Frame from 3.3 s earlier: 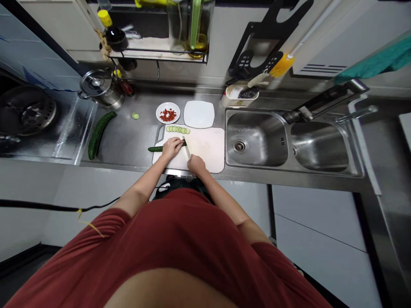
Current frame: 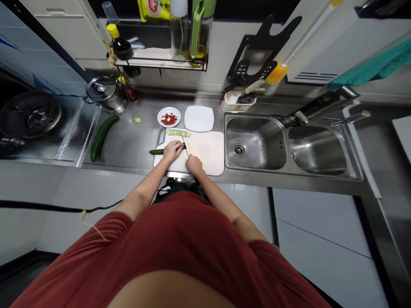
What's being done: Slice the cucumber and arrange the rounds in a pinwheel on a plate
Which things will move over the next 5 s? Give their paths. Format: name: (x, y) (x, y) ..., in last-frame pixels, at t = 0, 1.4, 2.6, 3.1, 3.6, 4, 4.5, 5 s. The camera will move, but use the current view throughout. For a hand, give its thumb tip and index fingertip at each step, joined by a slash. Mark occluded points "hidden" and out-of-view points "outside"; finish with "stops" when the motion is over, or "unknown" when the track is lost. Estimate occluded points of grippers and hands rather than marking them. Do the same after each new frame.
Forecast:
kitchen knife: (187, 151) (201, 155) (207, 158) (207, 157) (209, 151) stops
partly cut cucumber: (167, 151) (166, 151) (167, 151) (167, 151) (167, 150) (168, 150) (152, 141) (151, 143)
cucumber slice: hidden (194, 144) (189, 135) stops
left hand: (182, 147)/(185, 146) (183, 142)/(182, 138) (186, 135)/(187, 133) (187, 135)/(188, 135) (180, 151)/(178, 143) (173, 154)/(175, 148) (157, 143)/(152, 139) (156, 145)/(151, 141)
right hand: (190, 160)/(189, 160) (208, 165)/(208, 158) (214, 170)/(216, 159) (214, 170)/(216, 159) (216, 164)/(217, 156) (213, 161)/(215, 155) stops

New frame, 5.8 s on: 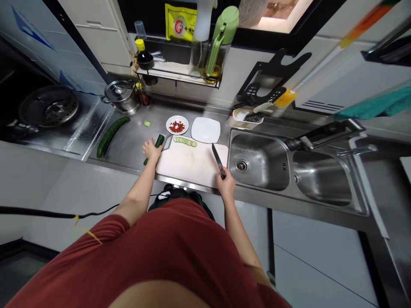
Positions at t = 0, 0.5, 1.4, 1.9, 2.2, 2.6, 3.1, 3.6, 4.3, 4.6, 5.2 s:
kitchen knife: (218, 158) (218, 160) (216, 160) (196, 162) (190, 162) stops
cucumber slice: (195, 145) (195, 145) (192, 148) (182, 153) stops
left hand: (161, 146)/(154, 139) (192, 147)/(192, 144) (189, 148)/(190, 146) (179, 152)/(179, 150) stops
right hand: (219, 173)/(222, 167) (219, 174)/(221, 169) (218, 174)/(219, 170) (202, 171)/(203, 172) (197, 170)/(198, 171) stops

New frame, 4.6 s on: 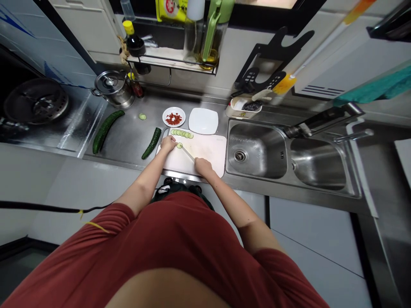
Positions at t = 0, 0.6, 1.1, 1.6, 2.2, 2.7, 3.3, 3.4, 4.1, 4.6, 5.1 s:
kitchen knife: (189, 154) (187, 152) (189, 154) (188, 153) (190, 156) (194, 161) (199, 158) (199, 158) (203, 157) (207, 158) (207, 157)
cucumber slice: (179, 146) (179, 146) (179, 146) (179, 145) (180, 145) (180, 146) (175, 140) stops
left hand: (178, 144)/(175, 142) (177, 144)/(175, 142) (178, 144)/(175, 142) (178, 144)/(175, 142) (177, 144)/(178, 142) (179, 146)/(179, 143) (173, 140)/(173, 138) (171, 139)/(172, 137) (180, 137)/(180, 136) (189, 137)/(191, 134) (188, 136)/(189, 132)
right hand: (199, 164)/(196, 164) (197, 163)/(195, 162) (198, 165)/(196, 164) (197, 163)/(194, 162) (199, 167)/(197, 166) (201, 170)/(201, 170) (204, 169)/(204, 170) (204, 169)/(204, 170) (207, 168)/(207, 170) (211, 170)/(211, 172) (211, 169)/(211, 171)

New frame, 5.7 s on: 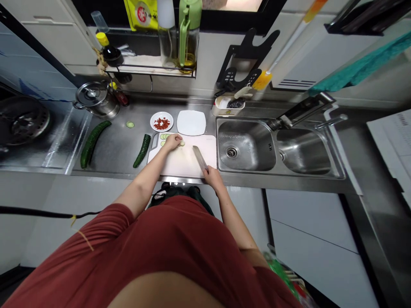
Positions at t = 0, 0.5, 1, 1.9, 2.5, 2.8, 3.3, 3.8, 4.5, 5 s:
kitchen knife: (200, 159) (188, 161) (187, 161) (188, 161) stops
cucumber slice: (182, 143) (177, 155) stops
left hand: (180, 142)/(182, 140) (176, 150)/(178, 148) (175, 153)/(176, 151) stops
right hand: (204, 170)/(205, 172) (196, 170)/(197, 170) (196, 169)/(196, 169) (197, 168)/(196, 168) (198, 170)/(199, 169) stops

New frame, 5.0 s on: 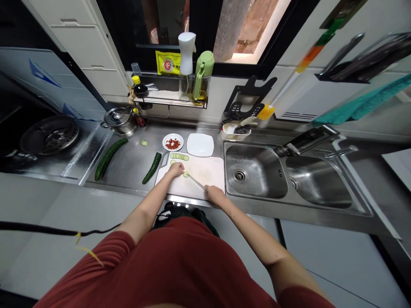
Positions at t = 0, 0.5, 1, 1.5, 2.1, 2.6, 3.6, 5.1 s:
cucumber slice: (186, 175) (186, 174) (185, 174) (186, 174) (187, 174) (176, 167) (173, 166) (173, 164)
left hand: (184, 173)/(183, 170) (183, 173)/(183, 170) (183, 173)/(183, 170) (183, 172)/(183, 170) (183, 173)/(185, 173) (174, 167)/(175, 165) (169, 164)/(171, 163) (169, 162)/(172, 161)

